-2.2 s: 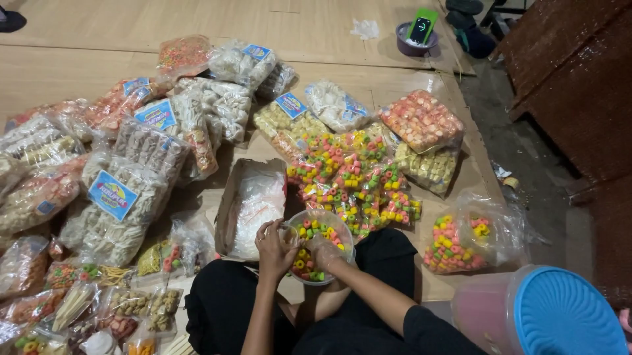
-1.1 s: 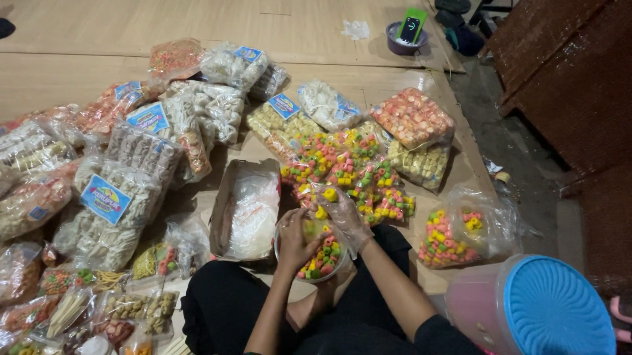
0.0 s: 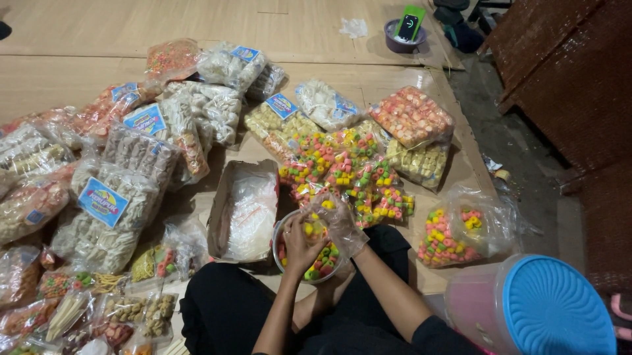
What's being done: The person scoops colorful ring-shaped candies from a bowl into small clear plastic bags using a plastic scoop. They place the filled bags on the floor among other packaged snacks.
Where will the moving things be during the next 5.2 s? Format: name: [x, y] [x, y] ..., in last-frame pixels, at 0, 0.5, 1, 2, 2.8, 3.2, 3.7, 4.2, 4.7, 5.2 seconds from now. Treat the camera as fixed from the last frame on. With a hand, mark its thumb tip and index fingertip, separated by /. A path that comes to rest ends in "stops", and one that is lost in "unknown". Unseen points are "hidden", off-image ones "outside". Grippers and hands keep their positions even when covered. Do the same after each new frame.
left hand: [329, 240]/[307, 214] [325, 239]/[301, 215] [317, 245]/[289, 212] [303, 226]/[302, 224] [307, 228]/[305, 226] [305, 228]/[303, 227] [300, 228]/[300, 224] stops
right hand: [307, 202]/[312, 201] [312, 203]/[311, 210] [314, 223]/[312, 219] [308, 227]/[310, 222] [310, 229]/[311, 210] [314, 225]/[315, 212] [309, 225]/[309, 206] [313, 226]/[312, 210] [314, 223]/[315, 212] [306, 227]/[308, 214]

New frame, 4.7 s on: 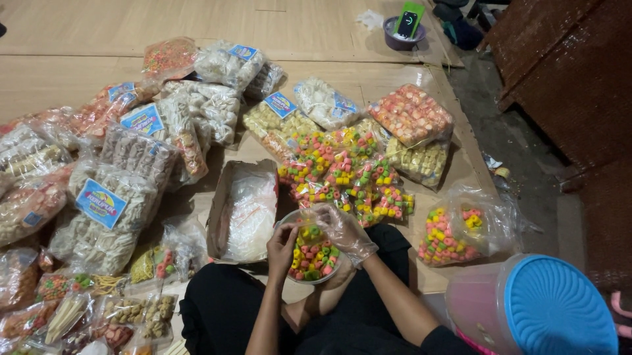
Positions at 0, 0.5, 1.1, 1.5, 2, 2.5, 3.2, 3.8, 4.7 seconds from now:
small clear plastic bag: [310, 234] [308, 234] [307, 234] [306, 235] [305, 235] [306, 235] [309, 233] [312, 234] [354, 148]
left hand: [297, 228]/[297, 224] [299, 227]/[300, 223] [300, 227]/[301, 225] [301, 228]/[301, 227] [302, 230]/[302, 228] [299, 229]/[300, 227] [302, 231]/[300, 229] [305, 233]/[303, 231] [305, 244]/[298, 232]
right hand: [314, 222]/[315, 212] [306, 226]/[308, 214] [304, 228]/[305, 216] [304, 230]/[308, 223] [305, 230]/[307, 220] [308, 229]/[309, 211] [316, 229]/[317, 215] [315, 230]/[319, 218] [369, 165]/[366, 158]

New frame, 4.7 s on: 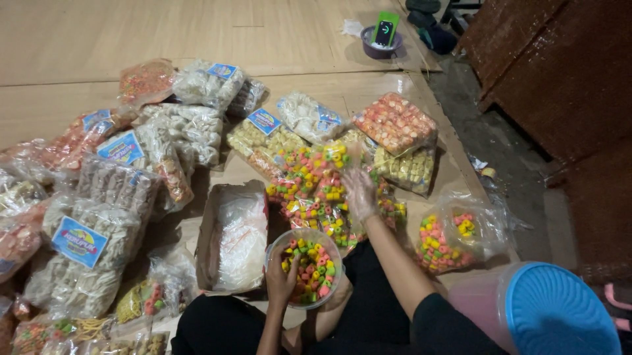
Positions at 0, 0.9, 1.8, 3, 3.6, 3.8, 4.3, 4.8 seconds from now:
small clear plastic bag: hidden hidden [236, 242] [238, 243] [245, 239] [258, 236] [308, 248] [307, 257]
left hand: [297, 258]/[288, 246] [255, 255]/[233, 251] [232, 247]/[233, 244] [249, 252]/[247, 252] [243, 251]/[241, 253] [253, 252]/[253, 248] [308, 267]/[302, 266] [316, 284]/[300, 240]
right hand: [353, 174]/[351, 167] [310, 258]/[311, 243] [310, 255]/[311, 242] [308, 258]/[309, 244] [308, 258]/[309, 243] [313, 252]/[309, 241] [319, 246]/[319, 239] [309, 253]/[311, 250]

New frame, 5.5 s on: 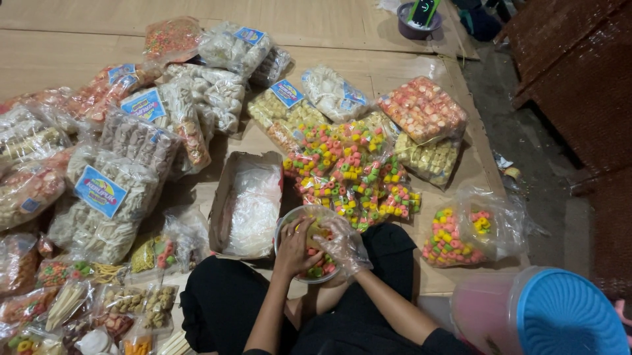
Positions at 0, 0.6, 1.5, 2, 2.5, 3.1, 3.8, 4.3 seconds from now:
small clear plastic bag: [317, 235] [320, 226] [312, 227] [314, 227] [316, 227] [321, 232] [317, 234] [267, 227]
left hand: [322, 254]/[313, 219] [316, 243]/[302, 211] [295, 223]/[285, 211] [293, 222]/[285, 213] [291, 222]/[290, 225] [338, 254]/[316, 211] [333, 252]/[320, 220] [275, 233]/[245, 216]
right hand: [314, 231]/[321, 226] [333, 227]/[331, 225] [332, 235]/[328, 228] [323, 241]/[326, 223] [330, 232]/[333, 217] [319, 236]/[320, 223] [316, 232]/[314, 222] [308, 231]/[307, 221]

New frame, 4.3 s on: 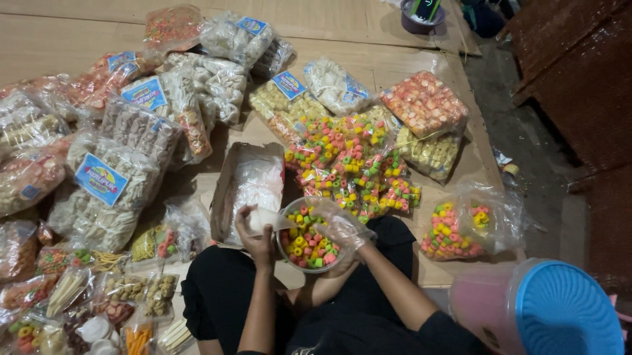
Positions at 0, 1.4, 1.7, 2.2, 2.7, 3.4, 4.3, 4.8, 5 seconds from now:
small clear plastic bag: [269, 220] [283, 228] [278, 229] [267, 223] [272, 227] [306, 217] [320, 226] [314, 223] [314, 222]
left hand: [276, 226]/[247, 208] [297, 235]/[276, 212] [294, 231]/[269, 210] [280, 223]/[254, 206] [289, 232]/[264, 212] [315, 232]/[301, 202] [338, 236]/[316, 209] [319, 239]/[308, 201] [321, 238]/[305, 200]
right hand: [310, 225]/[308, 215] [302, 264]/[308, 249] [304, 269]/[308, 256] [305, 261]/[304, 250] [309, 255]/[309, 248] [325, 225]/[324, 220] [315, 219]/[318, 215] [319, 236]/[325, 230] [319, 237]/[324, 228]

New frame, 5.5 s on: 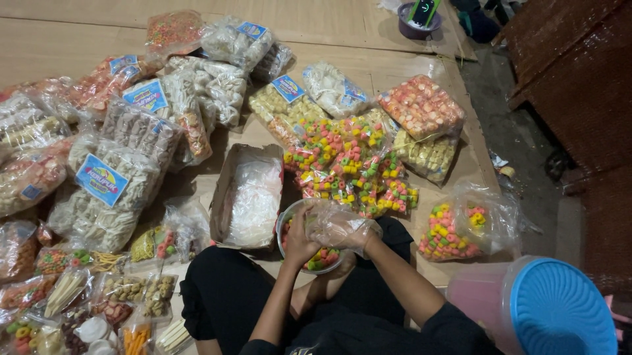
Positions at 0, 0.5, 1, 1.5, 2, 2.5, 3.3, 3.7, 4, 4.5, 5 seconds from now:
small clear plastic bag: [314, 226] [267, 217] [274, 227] [281, 225] [279, 226] [301, 220] [319, 219] [316, 219] [315, 216] [256, 215] [249, 221]
left hand: [326, 239]/[313, 205] [288, 217]/[253, 196] [289, 237]/[270, 205] [293, 238]/[276, 206] [295, 240]/[276, 208] [309, 233]/[296, 205] [331, 225]/[313, 202] [330, 229]/[311, 207] [331, 223]/[310, 202] [275, 210]/[243, 196] [271, 222]/[239, 205]
right hand: [311, 228]/[313, 220] [306, 214]/[312, 208] [310, 229]/[301, 210] [307, 226]/[298, 215] [306, 226]/[301, 213] [311, 217]/[311, 203] [310, 209]/[310, 200] [313, 203]/[314, 201] [314, 202]/[317, 200] [283, 269]/[286, 266] [280, 275]/[274, 261]

